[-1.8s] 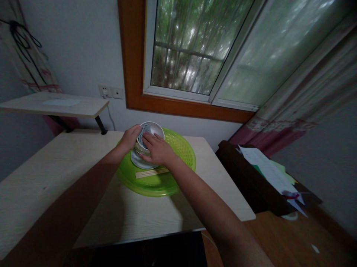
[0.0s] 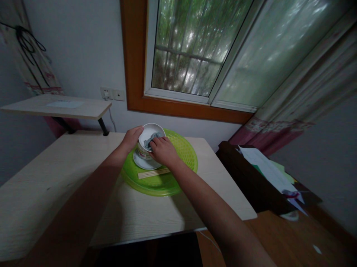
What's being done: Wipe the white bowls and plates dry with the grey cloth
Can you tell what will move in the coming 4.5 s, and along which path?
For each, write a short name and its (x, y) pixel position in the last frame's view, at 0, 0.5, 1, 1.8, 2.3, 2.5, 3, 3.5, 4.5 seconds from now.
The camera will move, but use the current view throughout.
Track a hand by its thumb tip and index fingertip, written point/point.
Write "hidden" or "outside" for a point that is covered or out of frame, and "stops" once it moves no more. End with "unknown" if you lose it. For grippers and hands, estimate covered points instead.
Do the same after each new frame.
right hand: (151, 152)/(152, 147) (148, 154)/(145, 138) (153, 150)/(152, 146) (149, 153)/(148, 136) (148, 154)/(151, 148) (147, 154)/(149, 150) (146, 155)/(147, 136) (146, 153)/(150, 149) (146, 152)/(154, 146)

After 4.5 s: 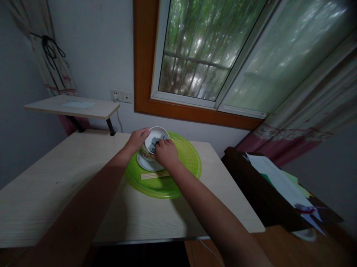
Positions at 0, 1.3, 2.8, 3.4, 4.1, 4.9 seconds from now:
grey cloth: (156, 142) (155, 143) (159, 134) (151, 143) (156, 136) (153, 144)
right hand: (149, 153)/(157, 148) (154, 153)/(157, 148) (154, 152)/(153, 136) (151, 153)/(147, 145) (150, 155)/(148, 140) (156, 153)/(153, 150)

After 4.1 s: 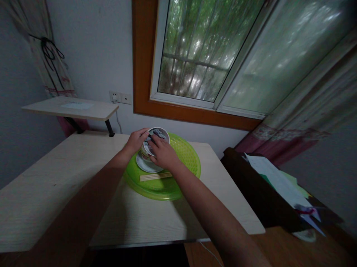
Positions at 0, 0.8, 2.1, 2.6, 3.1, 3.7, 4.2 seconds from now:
grey cloth: (156, 137) (152, 145) (152, 143) (158, 137) (157, 143) (157, 140) (159, 140)
left hand: (149, 133)/(153, 131) (148, 133)/(152, 129) (149, 132)/(152, 132) (150, 133)/(154, 133) (147, 131)/(149, 129) (147, 131)/(149, 128) (145, 130)/(146, 127)
right hand: (149, 156)/(147, 141) (155, 155)/(152, 151) (148, 154)/(147, 151) (149, 151)/(151, 139) (150, 151)/(155, 153) (153, 148)/(154, 148) (151, 151)/(154, 146)

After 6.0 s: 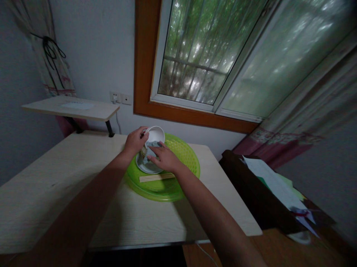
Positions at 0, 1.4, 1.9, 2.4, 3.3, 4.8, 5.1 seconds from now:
grey cloth: (150, 149) (150, 148) (152, 147) (149, 152) (159, 139) (160, 138) (152, 145)
right hand: (148, 158)/(147, 148) (148, 156)/(148, 151) (150, 155)/(147, 148) (148, 155)/(150, 148) (157, 150)/(157, 151) (155, 151)/(154, 141) (147, 158)/(147, 146)

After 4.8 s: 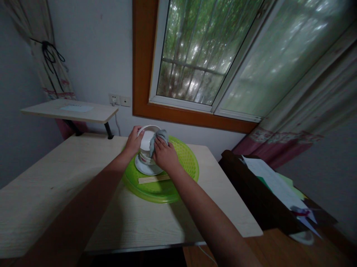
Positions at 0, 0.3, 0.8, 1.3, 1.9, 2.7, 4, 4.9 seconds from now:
grey cloth: (159, 139) (151, 146) (155, 142) (153, 145) (160, 140) (150, 147) (157, 146) (148, 150)
right hand: (154, 153)/(153, 143) (146, 160)/(146, 147) (149, 155)/(150, 146) (145, 159)/(146, 148) (151, 153)/(152, 145) (145, 159)/(144, 148) (154, 152)/(150, 149) (144, 157)/(144, 148)

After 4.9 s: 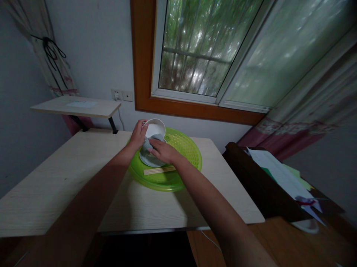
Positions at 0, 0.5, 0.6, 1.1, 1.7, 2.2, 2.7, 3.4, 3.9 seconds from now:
grey cloth: (152, 143) (161, 135) (154, 141) (157, 139) (152, 143) (161, 136) (155, 141) (164, 137) (154, 143)
right hand: (149, 150)/(147, 141) (151, 145)/(155, 138) (149, 148)/(151, 140) (152, 146)/(153, 139) (150, 150)/(147, 140) (155, 144)/(156, 138) (154, 149)/(150, 143) (161, 144)/(157, 141) (149, 151)/(148, 142)

